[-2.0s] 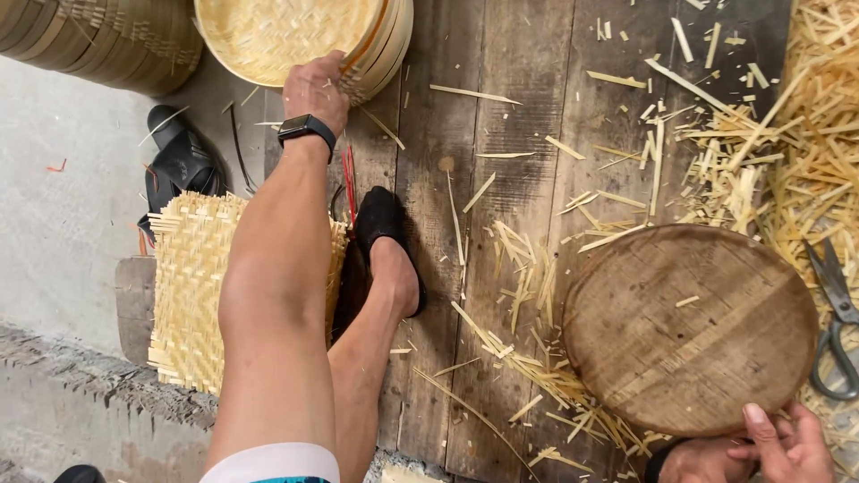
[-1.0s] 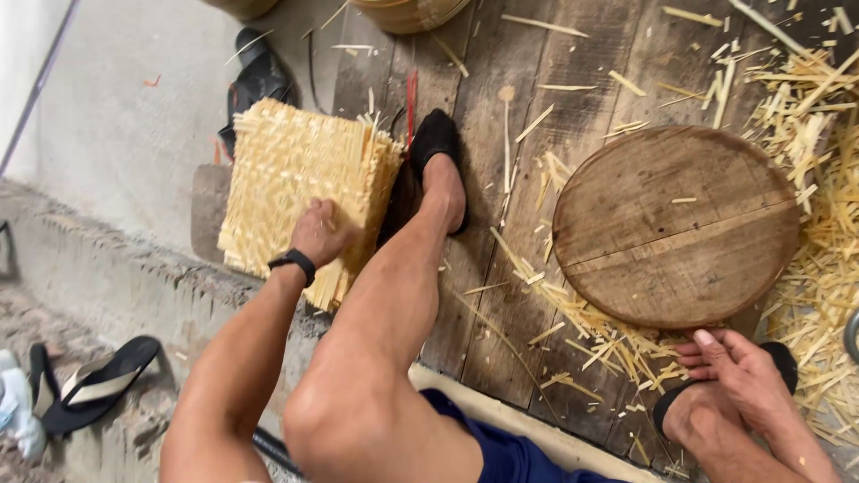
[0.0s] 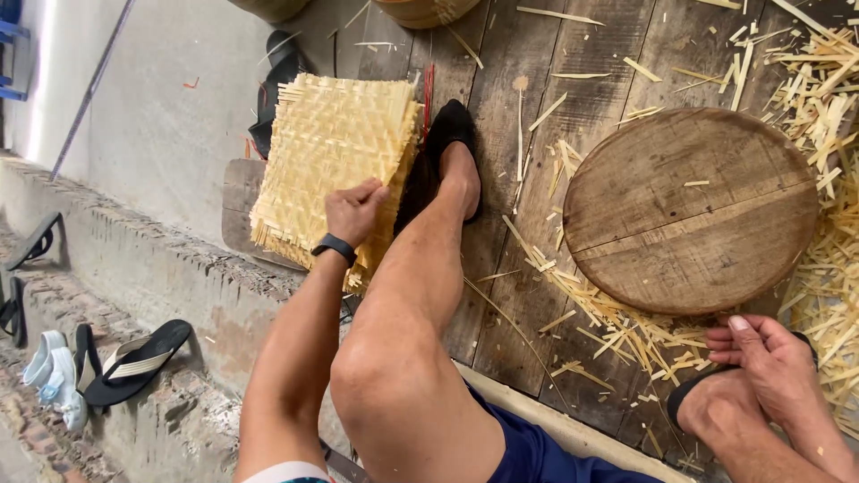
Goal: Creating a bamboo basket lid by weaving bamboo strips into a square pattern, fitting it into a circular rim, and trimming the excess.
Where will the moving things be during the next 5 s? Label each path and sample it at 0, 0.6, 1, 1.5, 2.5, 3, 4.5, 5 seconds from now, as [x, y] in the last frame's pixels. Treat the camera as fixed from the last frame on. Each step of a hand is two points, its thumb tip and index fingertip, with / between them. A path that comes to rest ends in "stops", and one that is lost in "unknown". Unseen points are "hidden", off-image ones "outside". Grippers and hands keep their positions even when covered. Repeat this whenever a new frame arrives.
woven bamboo mat: [336, 164] [344, 162] [258, 104] [783, 151] [703, 180] [766, 175] [701, 203] [693, 193]
left hand: [381, 189]/[375, 182] [395, 195]/[372, 180] [223, 143]/[234, 151] [589, 266]/[627, 255] [563, 182]/[546, 177] [655, 253]/[661, 248] [577, 188]/[552, 166] [574, 190]/[524, 149]
right hand: [737, 322]/[724, 326] [743, 325]/[731, 325] [741, 322]/[729, 322] outside/[815, 240] [666, 261]/[685, 209] [666, 261]/[680, 207] unknown

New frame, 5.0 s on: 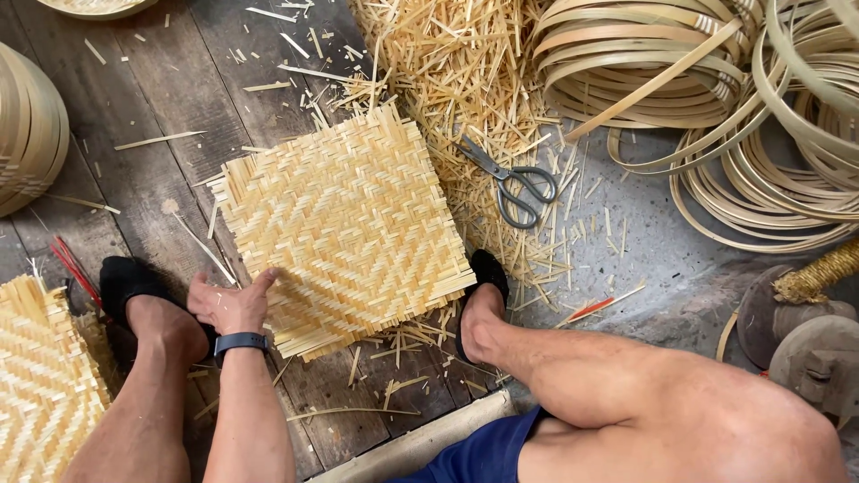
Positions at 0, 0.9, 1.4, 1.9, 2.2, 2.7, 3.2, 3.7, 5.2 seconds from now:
bamboo rim hoop: hidden [341, 160] [333, 166] [349, 138] [387, 213] [455, 298] [338, 183] [362, 196] [340, 218]
left hand: [275, 272]/[202, 273] [207, 219]/[235, 226] [183, 213]/[209, 227] [210, 228]/[258, 211] [250, 209]/[302, 200] [271, 198]/[334, 260] [203, 216]/[240, 215] [200, 200]/[221, 230] [253, 266]/[239, 259]

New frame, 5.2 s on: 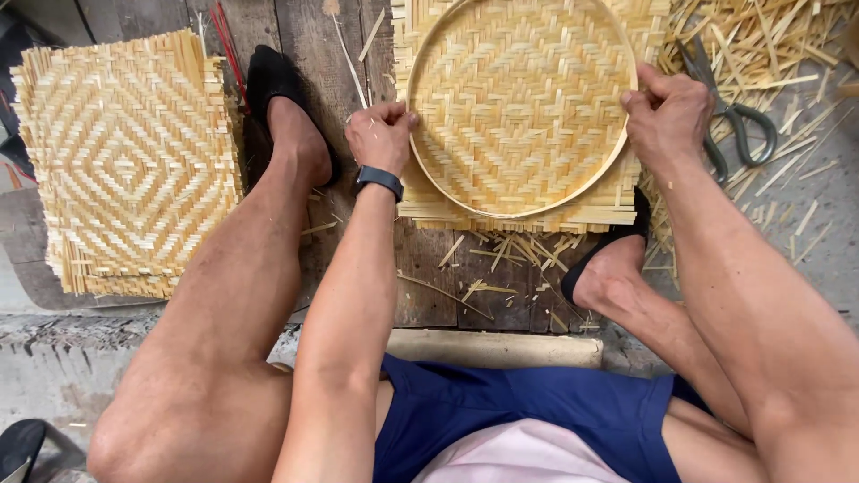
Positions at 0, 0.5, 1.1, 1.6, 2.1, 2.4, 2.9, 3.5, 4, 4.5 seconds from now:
woven bamboo mat: [521, 105] [521, 105] [521, 105] [521, 105] [550, 42] [545, 35] [555, 54] [535, 82] [532, 62] [512, 68]
bamboo rim hoop: [521, 102] [525, 108] [523, 105] [518, 120] [547, 86] [537, 80] [533, 109] [514, 125] [523, 111] [518, 105]
left hand: [408, 112]/[398, 98] [416, 122]/[409, 109] [422, 126]/[412, 123] [418, 134]/[405, 131] unknown
right hand: [628, 95]/[637, 65] [632, 93]/[637, 88] [632, 93]/[642, 87] [625, 110]/[631, 106] [483, 179]/[474, 139] [508, 106]/[509, 64] outside/[551, 9] [602, 21]/[594, 59] outside [426, 12]/[466, 32]

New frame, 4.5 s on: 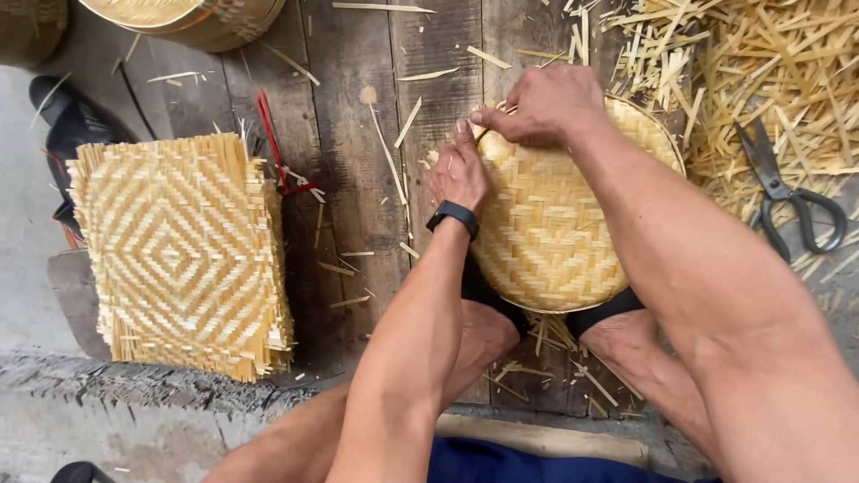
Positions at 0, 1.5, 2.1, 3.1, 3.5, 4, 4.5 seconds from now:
woven bamboo mat: [564, 208] [612, 162] [584, 224] [593, 219] [599, 227] [599, 225] [592, 227]
bamboo rim hoop: [570, 201] [617, 159] [583, 225] [593, 219] [598, 226] [599, 222] [591, 226]
large metal scissors: [782, 193] [782, 193] [778, 200] [721, 205] [723, 200] [731, 196] [717, 195]
left hand: [460, 121]/[465, 156] [380, 155]/[416, 171] [596, 192]/[512, 162] [627, 267]/[641, 190] [614, 284]/[651, 206] [586, 299]/[661, 243] [653, 269]/[594, 199]
right hand: [471, 121]/[514, 123] outside/[772, 177] [757, 235]/[806, 212] [734, 231]/[757, 232] [731, 212]/[760, 221] [739, 210]/[770, 218] [737, 219]/[768, 214]

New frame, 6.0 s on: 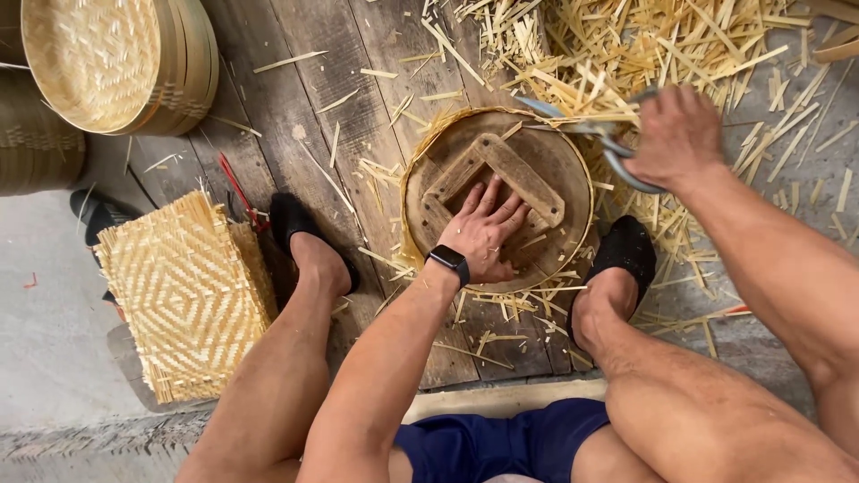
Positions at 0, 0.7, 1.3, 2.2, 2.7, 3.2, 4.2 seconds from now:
woven bamboo mat: [498, 197] [496, 195] [492, 184] [487, 183] hidden hidden hidden
large metal scissors: [601, 129] [607, 135] [619, 130] [624, 127] [630, 129] [634, 134] [606, 137]
left hand: [506, 274]/[524, 200] [549, 214]/[498, 152] [522, 248]/[529, 176] [529, 251]/[518, 193] [534, 254]/[514, 182] [510, 276]/[525, 201] [472, 280]/[525, 239]
right hand: [612, 144]/[658, 123] [631, 140]/[659, 135] [642, 139]/[675, 137] [644, 144]/[673, 131] [657, 143]/[681, 136] [633, 143]/[674, 136] [621, 158]/[660, 128]

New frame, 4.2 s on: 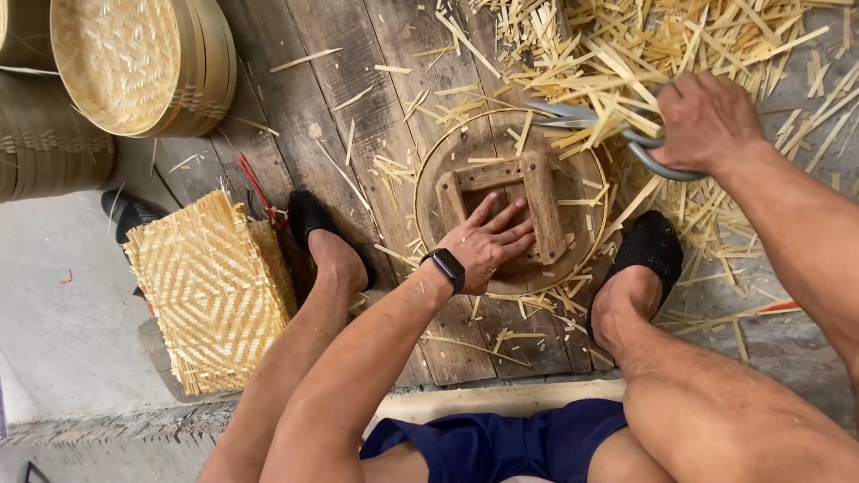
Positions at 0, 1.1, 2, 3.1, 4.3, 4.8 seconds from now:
round wooden stool mold: [511, 201] [523, 214] [510, 201] [507, 167] [609, 206] hidden
woven bamboo mat: hidden hidden hidden hidden [403, 125] [441, 162]
bamboo rim hoop: [511, 201] [521, 210] [510, 201] [507, 167] [400, 125] [441, 162]
large metal scissors: [620, 126] [714, 133] stops
left hand: [481, 275]/[535, 233] [574, 119]/[555, 120] [433, 162]/[428, 165] [464, 251]/[469, 259] [321, 189]/[330, 173] [313, 165]/[331, 163]
right hand: [636, 148]/[678, 116] [596, 197]/[610, 189] [655, 181]/[658, 176] [589, 208]/[596, 214] [667, 178]/[621, 159] [607, 187]/[574, 193]

